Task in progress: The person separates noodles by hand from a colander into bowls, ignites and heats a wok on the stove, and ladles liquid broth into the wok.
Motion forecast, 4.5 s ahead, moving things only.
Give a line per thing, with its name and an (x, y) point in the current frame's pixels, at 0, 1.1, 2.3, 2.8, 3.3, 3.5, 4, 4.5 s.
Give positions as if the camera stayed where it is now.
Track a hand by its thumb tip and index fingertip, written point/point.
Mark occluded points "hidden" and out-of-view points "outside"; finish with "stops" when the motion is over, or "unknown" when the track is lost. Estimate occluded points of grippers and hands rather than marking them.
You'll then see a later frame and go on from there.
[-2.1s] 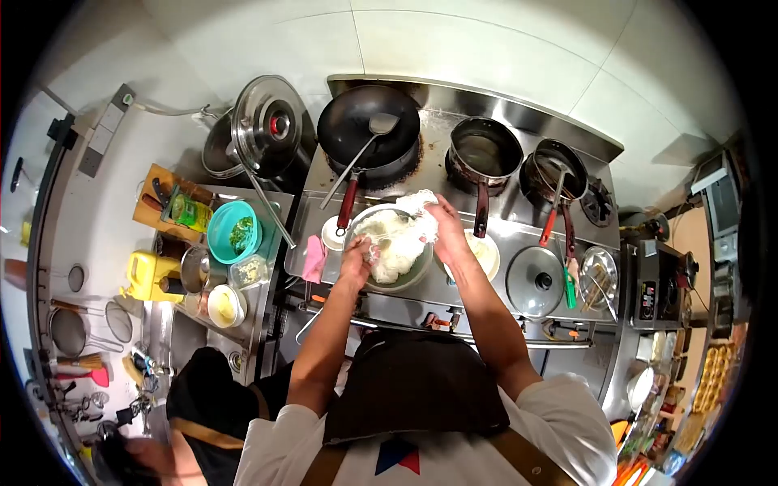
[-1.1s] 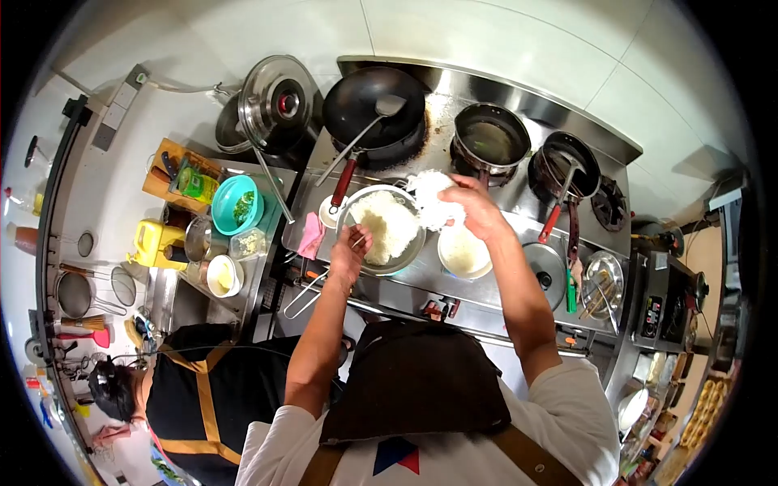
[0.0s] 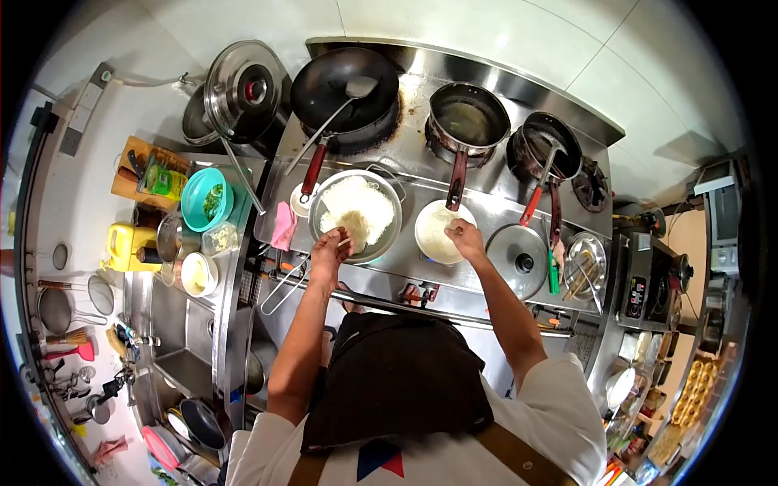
handful of white noodles: hidden hidden (352, 220) (355, 200) (442, 210) (434, 226) hidden hidden
left hand: (335, 231)/(344, 230) (312, 233)/(317, 228) (320, 225)/(325, 222) (339, 215)/(347, 213) (336, 222)/(342, 224) (350, 219)/(360, 222) (343, 217)/(346, 212) (335, 219)/(332, 213)
right hand: (446, 232)/(453, 222) (348, 236)/(350, 221) (360, 207)/(361, 196) (364, 184)/(363, 171) (447, 199)/(447, 182) (444, 212)/(444, 196) (364, 209)/(357, 197) (341, 214)/(345, 205)

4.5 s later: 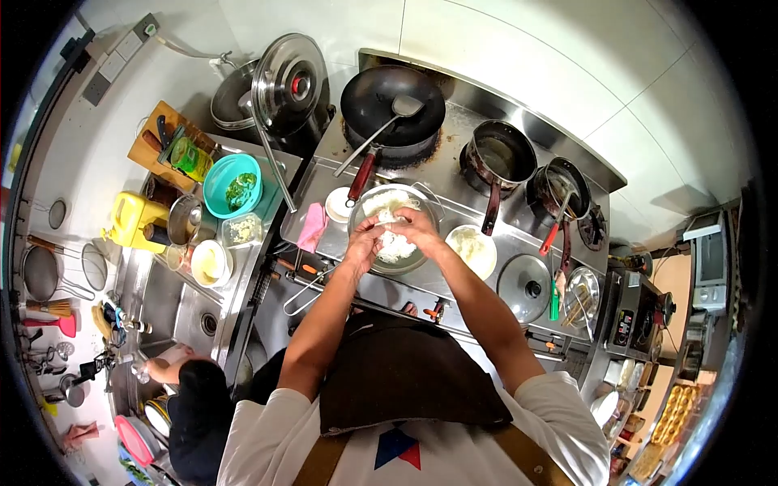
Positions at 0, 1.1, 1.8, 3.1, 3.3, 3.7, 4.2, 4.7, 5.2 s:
handful of white noodles: (393, 238) (400, 226) (412, 219) (470, 248) hidden hidden hidden hidden hidden
left hand: (382, 228)/(380, 222) (383, 222)/(389, 217) (353, 209)/(381, 211) (363, 226)/(380, 229) (365, 226)/(381, 229) (372, 222)/(387, 225) (391, 215)/(401, 215) (353, 205)/(371, 206) (364, 223)/(369, 220)
right hand: (393, 224)/(395, 216) (402, 206)/(398, 204) (418, 208)/(419, 197) (479, 246)/(485, 241) (488, 244)/(488, 238) (496, 248)/(493, 243) (494, 249)/(494, 245) (414, 248)/(413, 238) (404, 219)/(404, 219)

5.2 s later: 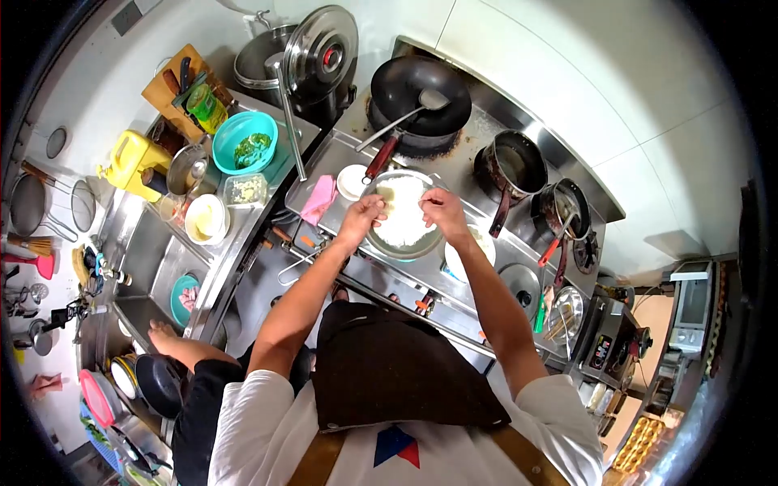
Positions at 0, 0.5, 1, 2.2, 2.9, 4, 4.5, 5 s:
long-handled metal colander with noodles: (404, 215) (404, 215) (404, 215) (404, 215) (404, 215) (412, 218) (420, 289) (482, 404)
small pinch of white noodles: hidden (400, 227) (449, 202) hidden hidden hidden hidden hidden
left hand: (381, 201)/(384, 200) (359, 195)/(366, 194) (379, 200)/(384, 197) (388, 213)/(393, 210) (423, 215)/(420, 206) (376, 238)/(364, 238) (374, 309)/(370, 314) (429, 395)/(422, 391)
right hand: (422, 204)/(422, 205) (397, 228)/(402, 221) (459, 200)/(459, 196) (496, 257)/(495, 250) (441, 226)/(438, 216) (423, 241)/(418, 243) (429, 308)/(423, 307) (455, 410)/(449, 406)

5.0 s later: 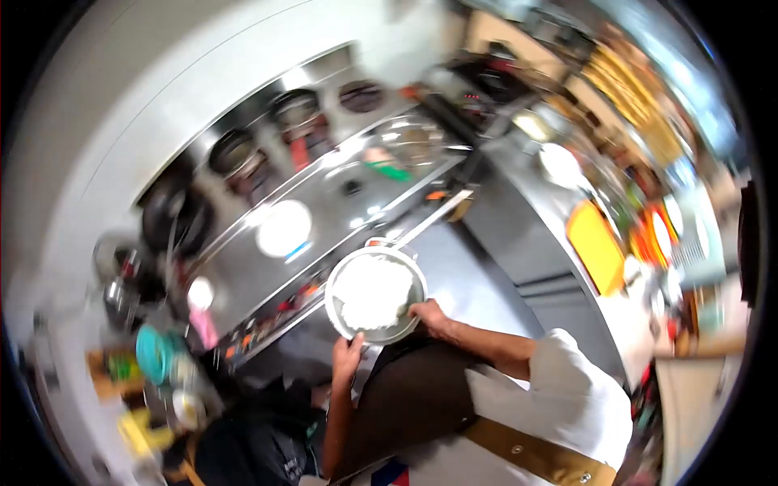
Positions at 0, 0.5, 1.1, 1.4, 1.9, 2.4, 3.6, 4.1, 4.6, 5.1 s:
long-handled metal colander with noodles: (376, 294) (558, 303) (653, 336) (662, 321) (670, 317) hidden hidden hidden hidden hidden
teal plastic basin: hidden hidden (639, 335) (646, 325) (652, 322) hidden hidden hidden hidden hidden
left hand: (361, 335)/(362, 337) (455, 296)/(449, 280) (528, 303)/(518, 286) (539, 302)/(529, 285) (494, 316)/(483, 311) (427, 424)/(431, 424) (242, 398)/(235, 361) (285, 328)/(283, 332) (266, 347)/(256, 341) (258, 335)/(249, 331)
right hand: (411, 312)/(411, 314) (533, 335)/(529, 331) (628, 347)/(626, 346) (639, 337)/(634, 335) (579, 268)/(573, 266) (436, 292)/(429, 292) (263, 313)/(265, 320) (272, 288)/(273, 294) (320, 252)/(324, 254) (395, 180)/(394, 179)

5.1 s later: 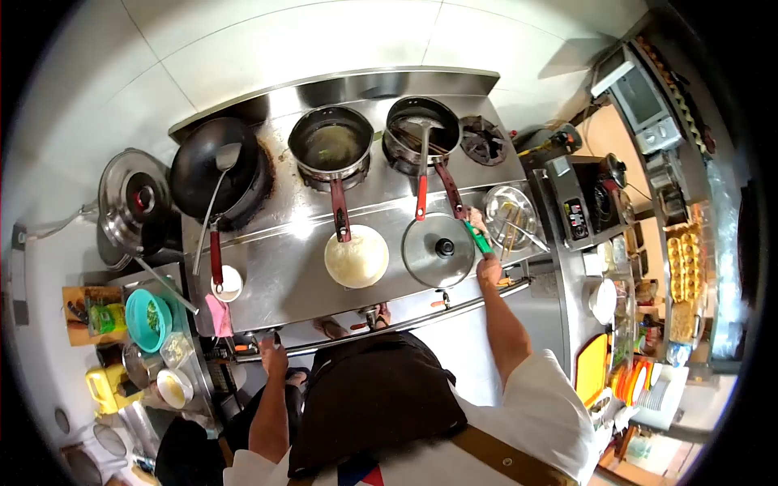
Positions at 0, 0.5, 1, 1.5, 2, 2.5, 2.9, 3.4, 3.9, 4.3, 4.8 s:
green long-nosed gas lighter: (478, 238) (474, 231) (459, 293) (285, 214) (268, 188) (269, 188) (270, 182) (296, 258) (283, 277) (295, 289) (295, 289)
left hand: (281, 348)/(271, 339) (306, 366)/(297, 359) (285, 353)/(277, 345) (273, 344)/(272, 343) stops
right hand: (484, 258)/(483, 255) (482, 247)/(484, 235) (449, 305)/(459, 295) (282, 234)/(288, 225) (266, 200)/(266, 188) (269, 199)/(266, 188) (272, 191)/(268, 179) (290, 280)/(296, 262) (273, 287)/(277, 276) (209, 270)/(216, 273) (214, 256)/(218, 256)

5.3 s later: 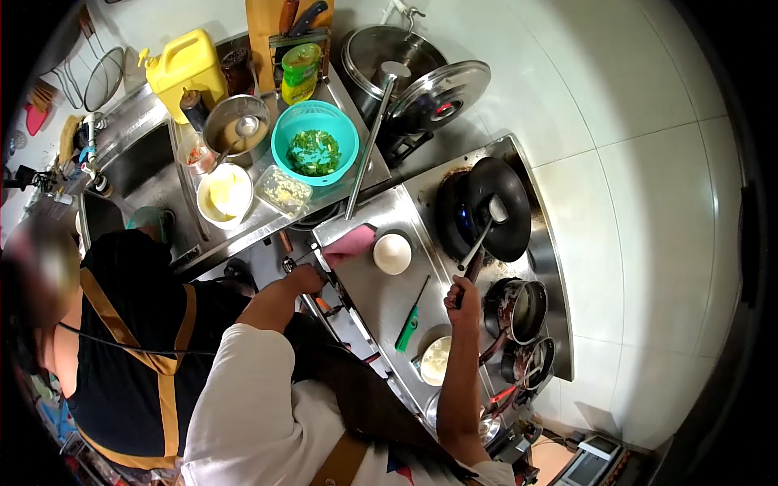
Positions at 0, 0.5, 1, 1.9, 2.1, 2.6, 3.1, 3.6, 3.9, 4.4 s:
left hand: (315, 287)/(313, 285) (314, 290)/(313, 289) (314, 290)/(311, 288) (315, 288)/(315, 285) (327, 303)/(329, 299) (324, 314)/(325, 311) (319, 310)/(327, 307) (321, 309)/(330, 304) (339, 306)/(350, 295) (361, 24)/outside
right hand: (458, 277)/(461, 284) (457, 276)/(459, 283) (451, 277)/(454, 284) (451, 276)/(451, 282) (444, 277)/(445, 283) (441, 279)/(432, 283) (435, 343)/(424, 338) (432, 351)/(422, 346) (423, 351)/(415, 345) (412, 352)/(406, 348)

